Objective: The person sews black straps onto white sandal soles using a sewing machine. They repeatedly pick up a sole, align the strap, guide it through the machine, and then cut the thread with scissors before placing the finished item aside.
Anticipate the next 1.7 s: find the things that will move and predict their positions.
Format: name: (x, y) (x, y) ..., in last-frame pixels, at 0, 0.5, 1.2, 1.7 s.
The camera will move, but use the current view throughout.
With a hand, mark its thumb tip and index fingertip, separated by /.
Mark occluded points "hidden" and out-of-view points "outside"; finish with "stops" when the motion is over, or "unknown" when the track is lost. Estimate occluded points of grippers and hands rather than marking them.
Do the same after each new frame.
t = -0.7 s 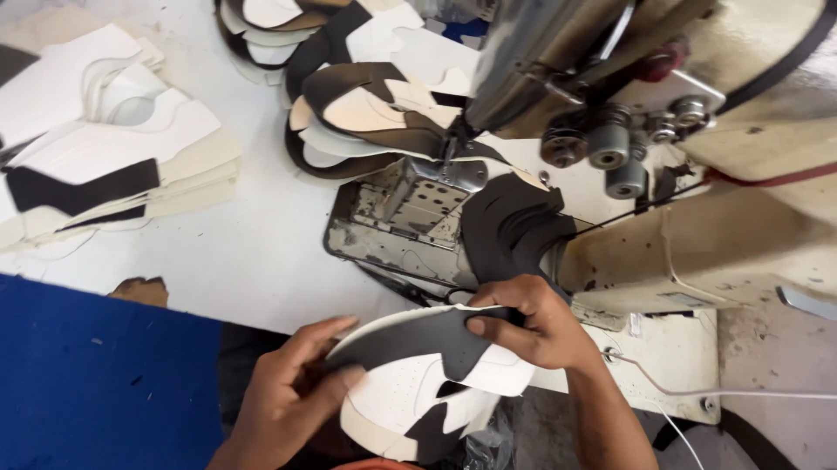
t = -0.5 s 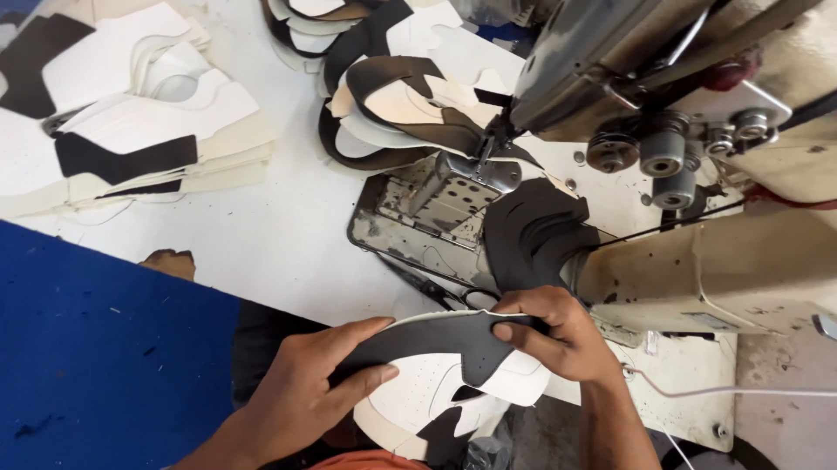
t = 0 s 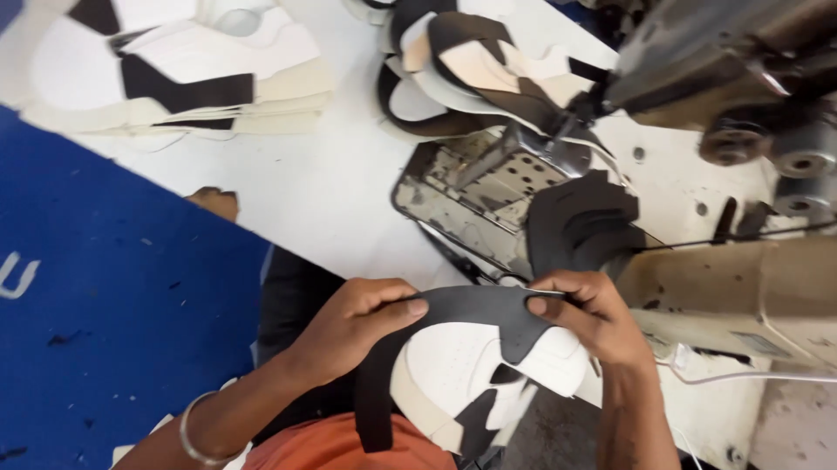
white shoe piece with black strap: (468, 362) (475, 367) (501, 247) (493, 195)
left hand: (421, 309)/(420, 321) (451, 327)/(441, 327) (488, 212)/(517, 189) (514, 129)/(528, 137)
right hand: (533, 306)/(528, 305) (524, 322)/(518, 316) (583, 210)/(601, 204) (578, 164)/(578, 151)

